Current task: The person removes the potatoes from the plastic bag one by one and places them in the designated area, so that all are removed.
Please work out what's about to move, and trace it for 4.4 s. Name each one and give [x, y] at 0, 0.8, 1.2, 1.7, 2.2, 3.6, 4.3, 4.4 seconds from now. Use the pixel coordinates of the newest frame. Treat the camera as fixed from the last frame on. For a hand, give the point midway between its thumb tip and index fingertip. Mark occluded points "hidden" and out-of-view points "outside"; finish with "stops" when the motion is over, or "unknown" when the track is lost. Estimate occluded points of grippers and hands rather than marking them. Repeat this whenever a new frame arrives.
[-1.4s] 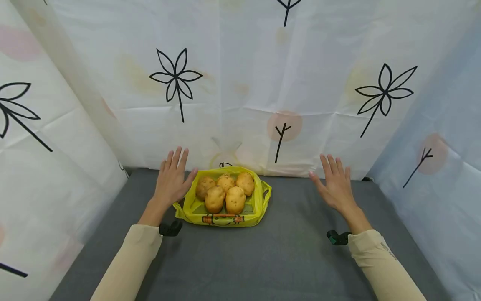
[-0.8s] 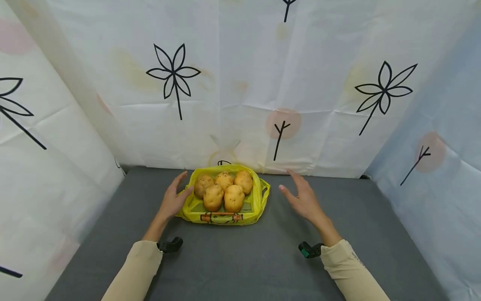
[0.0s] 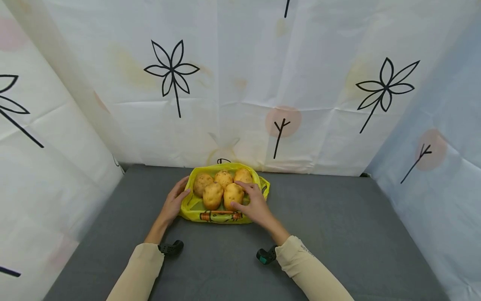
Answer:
yellow potato: [233, 196] [242, 186] [269, 179] [282, 184] stops
right hand: [231, 193] [238, 185] [266, 177] [279, 180] [277, 180] [273, 176] [230, 186] [224, 189]

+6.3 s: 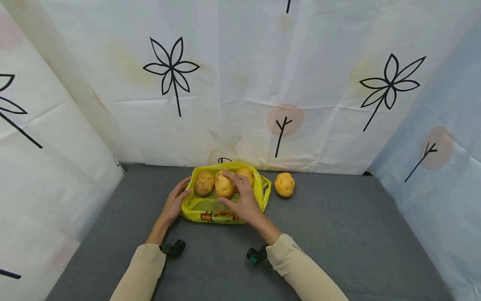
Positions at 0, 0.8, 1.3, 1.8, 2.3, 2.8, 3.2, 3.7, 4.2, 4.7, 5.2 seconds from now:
yellow potato: [224, 185] [260, 179] [285, 174] [307, 174] [306, 182] stops
right hand: [219, 188] [255, 178] [283, 172] [304, 170] [304, 176] [301, 179] [301, 178] [302, 178] [307, 174] [296, 167] [272, 167]

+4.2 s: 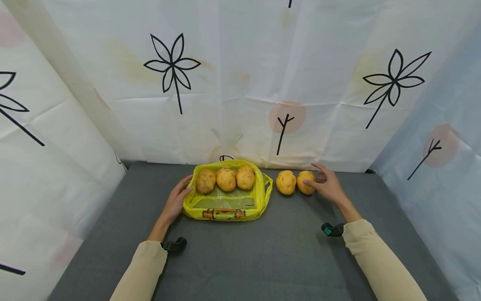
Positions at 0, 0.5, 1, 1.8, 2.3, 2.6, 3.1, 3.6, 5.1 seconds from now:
yellow potato: [245, 177] [245, 177] [245, 177] [245, 177] [246, 177] [245, 177] [249, 176] [259, 173] [325, 174]
right hand: [308, 172] [297, 165] [273, 165] [247, 172] [241, 174] [240, 175] [245, 173] [255, 170] [326, 170]

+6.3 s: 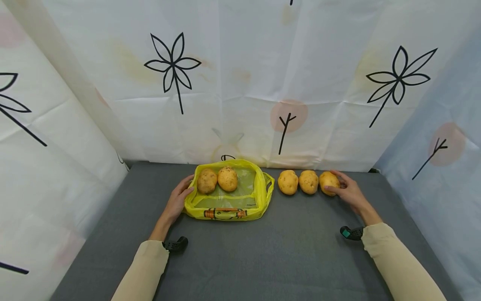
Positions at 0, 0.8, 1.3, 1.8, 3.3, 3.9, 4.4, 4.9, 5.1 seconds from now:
right hand: [328, 178] [329, 177] [333, 174] [331, 172] [266, 170] [245, 173] [230, 175] [222, 176] [221, 176]

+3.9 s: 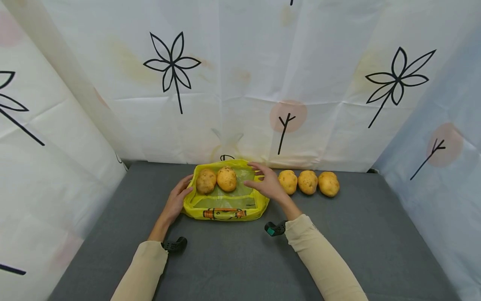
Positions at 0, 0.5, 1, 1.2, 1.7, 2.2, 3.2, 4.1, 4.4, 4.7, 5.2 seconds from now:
yellow potato: [227, 179] [227, 179] [226, 179] [226, 178] [226, 179] [230, 175] [253, 175] [283, 173] [296, 171] [310, 170] [339, 170]
right hand: [245, 173] [230, 175] [221, 176] [220, 176] [221, 177] [224, 174] [249, 174] [281, 171] [295, 169] [310, 168] [341, 166]

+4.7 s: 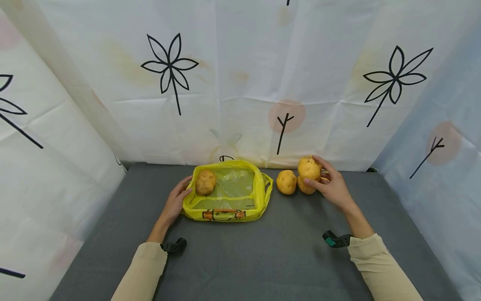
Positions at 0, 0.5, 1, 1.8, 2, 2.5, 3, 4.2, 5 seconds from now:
yellow potato: [309, 170] [338, 170] [353, 176] [348, 184] stops
right hand: [309, 168] [340, 165] [353, 170] [349, 178] [349, 178] [349, 178] [354, 177] [335, 161] [294, 160]

